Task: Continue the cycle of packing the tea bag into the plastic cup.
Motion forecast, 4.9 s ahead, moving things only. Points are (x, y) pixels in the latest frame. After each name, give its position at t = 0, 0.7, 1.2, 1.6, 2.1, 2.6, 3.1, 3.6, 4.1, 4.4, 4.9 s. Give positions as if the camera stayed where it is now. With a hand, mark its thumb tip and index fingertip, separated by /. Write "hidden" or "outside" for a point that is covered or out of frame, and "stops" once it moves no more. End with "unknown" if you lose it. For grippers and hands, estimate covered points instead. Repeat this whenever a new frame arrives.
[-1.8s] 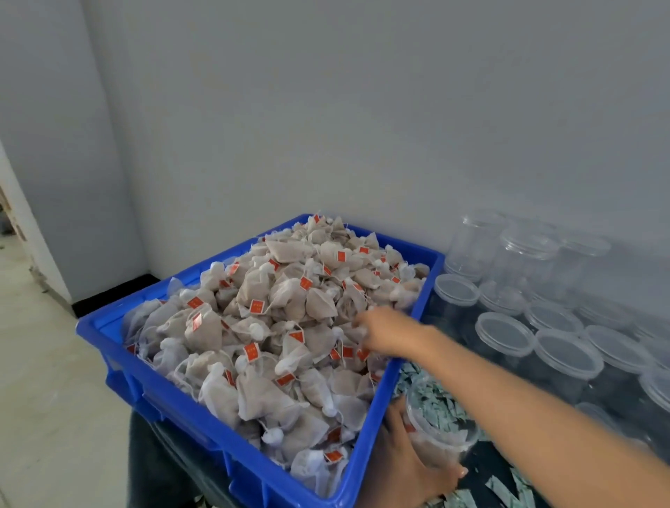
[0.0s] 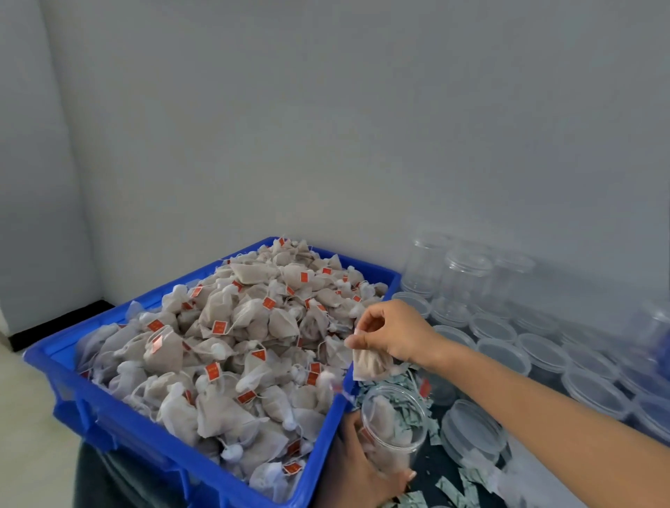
clear plastic jar: (392, 429) (391, 432) (390, 431) (390, 433) (388, 429) (548, 498) outside (633, 507) outside outside outside
white tea bag with red tag: (372, 361) (381, 417) (381, 416) (383, 416) (380, 415) (535, 470) (600, 479) (612, 476) outside outside outside
small green sachet: hidden hidden hidden (433, 386) (485, 438) outside outside outside hidden hidden hidden
left hand: (421, 480)/(370, 412) (421, 480)/(363, 407) (419, 472)/(365, 404) (421, 484)/(364, 420) (419, 484)/(366, 420) outside/(508, 465) outside/(577, 482) outside/(580, 466) outside/(642, 468) outside outside
right hand: (341, 344)/(355, 336) (413, 388)/(408, 391) (414, 407)/(408, 413) (421, 393)/(424, 390) (433, 391)/(441, 370) outside outside outside outside outside outside

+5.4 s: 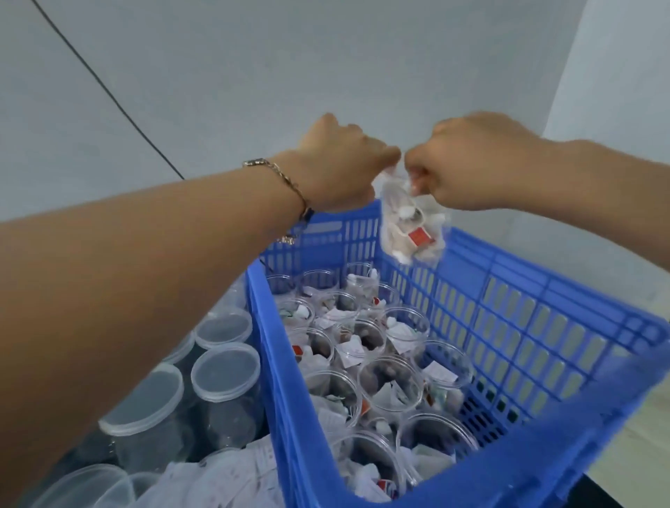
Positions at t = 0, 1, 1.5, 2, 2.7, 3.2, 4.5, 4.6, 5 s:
clear plastic jar: (412, 215) (481, 410) (481, 410) (481, 410) (481, 410) (481, 410) hidden hidden hidden
white paper slip: (440, 373) (440, 373) (440, 373) (440, 373) (438, 395) (482, 412) hidden hidden hidden
left hand: (369, 179)/(387, 164) (391, 308)/(414, 305) outside (270, 274)/(316, 258) (424, 367)/(418, 365) (444, 368)/(443, 369) outside outside outside
right hand: (415, 182)/(412, 181) (490, 395)/(475, 404) (258, 255)/(235, 261) (471, 353)/(446, 352) (469, 382)/(443, 382) (497, 386)/(510, 399) (25, 334)/(30, 311) outside outside

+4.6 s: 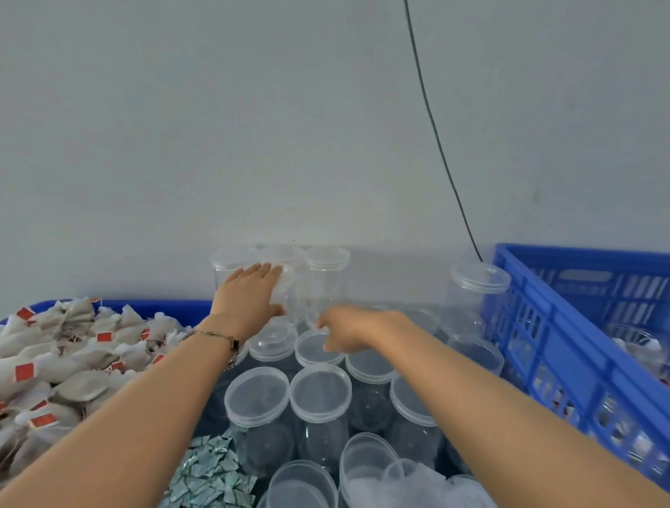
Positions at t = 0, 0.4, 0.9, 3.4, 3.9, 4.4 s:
clear plastic jar: (272, 312) (287, 327) outside hidden hidden outside
clear plastic lid: (269, 277) (281, 285) outside hidden (307, 493) (307, 493)
left hand: (286, 303)/(277, 257) (302, 318)/(302, 252) outside/(369, 444) unknown
right hand: (330, 339)/(321, 325) (295, 369)/(316, 308) outside/(262, 469) unknown

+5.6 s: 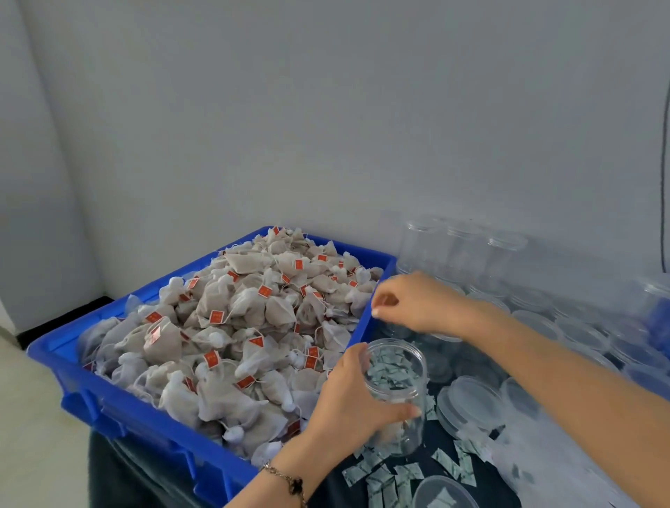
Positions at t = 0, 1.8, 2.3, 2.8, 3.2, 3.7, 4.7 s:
clear plastic jar: (395, 398) (395, 390) (393, 386) (392, 382) (394, 387) (395, 393) (390, 399)
white tea bag with red tag: hidden hidden (336, 330) (371, 292) (391, 382) (392, 385) hidden
white tea bag with red tag: hidden hidden hidden hidden hidden (340, 335) (390, 379)
left hand: (425, 412)/(372, 338) (392, 401)/(370, 341) unknown
right hand: (370, 311)/(369, 311) (370, 275)/(372, 289) (329, 316)/(316, 317) (356, 280)/(369, 280) (347, 305)/(342, 309) (346, 324)/(347, 331) (420, 350)/(405, 348)

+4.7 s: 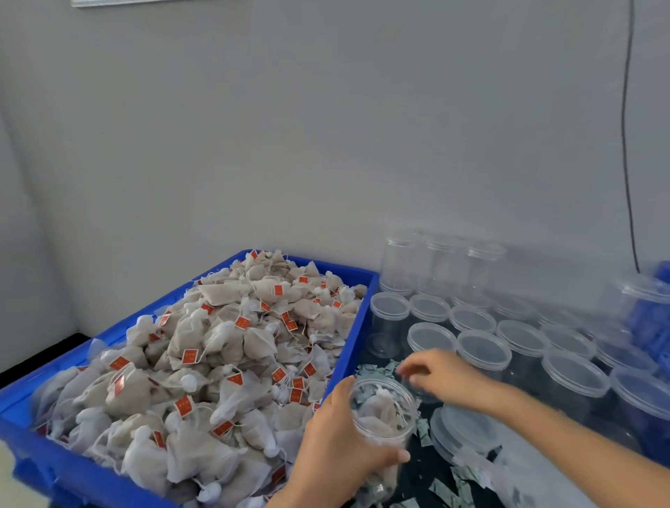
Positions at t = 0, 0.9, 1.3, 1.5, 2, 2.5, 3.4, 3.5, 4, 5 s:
clear plastic jar: (379, 435) (381, 442) (378, 435) (391, 445) (557, 504) outside outside outside outside hidden
white tea bag with red tag: (378, 412) (380, 415) (377, 413) (391, 416) (538, 468) (631, 499) (605, 485) (601, 486) (585, 489) outside
small green sachet: hidden (414, 357) (387, 406) (404, 416) (561, 478) outside (635, 501) (633, 503) (614, 506) hidden
left hand: (413, 457)/(356, 366) (415, 455)/(353, 364) (401, 457)/(371, 386) (424, 469)/(379, 382) outside/(501, 406) outside/(602, 436) outside/(576, 420) outside/(573, 418) outside/(550, 414) unknown
right hand: (408, 374)/(393, 373) (416, 344)/(404, 341) (430, 380)/(410, 364) (540, 393)/(518, 389) outside/(652, 481) outside outside outside outside unknown

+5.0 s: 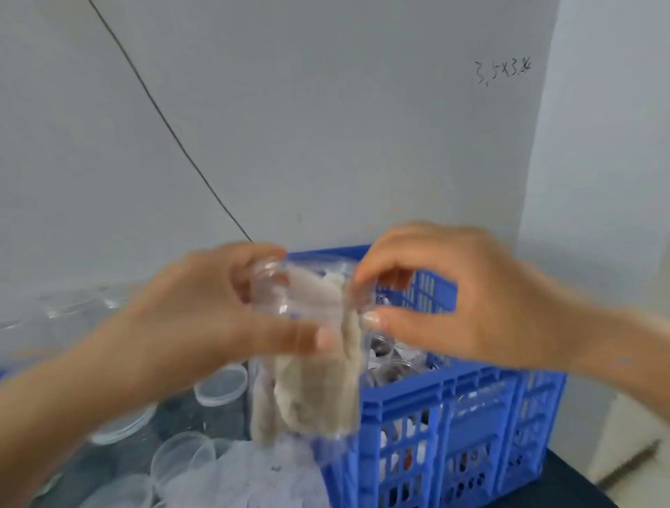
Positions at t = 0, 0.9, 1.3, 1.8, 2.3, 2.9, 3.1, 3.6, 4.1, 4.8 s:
clear plastic jar: (310, 356) (313, 289) (315, 290) (302, 280) stops
clear plastic jar: (265, 297) (265, 297) (265, 297) (265, 304) (250, 298) (45, 477) outside outside outside outside
clear plastic lid: (262, 281) (262, 281) (262, 281) (263, 280) (245, 273) (6, 469) outside outside outside outside
white paper slip: (312, 293) hidden hidden (309, 276) stops
left hand: (324, 407)/(312, 273) (315, 270)/(308, 270) (322, 276)/(314, 268) (267, 281)/(264, 256) (256, 286)/(242, 268) outside outside outside outside outside/(61, 502)
right hand: (355, 327)/(337, 315) (326, 271)/(324, 271) (326, 278)/(324, 274) (303, 231)/(285, 226) (238, 260)/(229, 255) outside outside outside outside outside

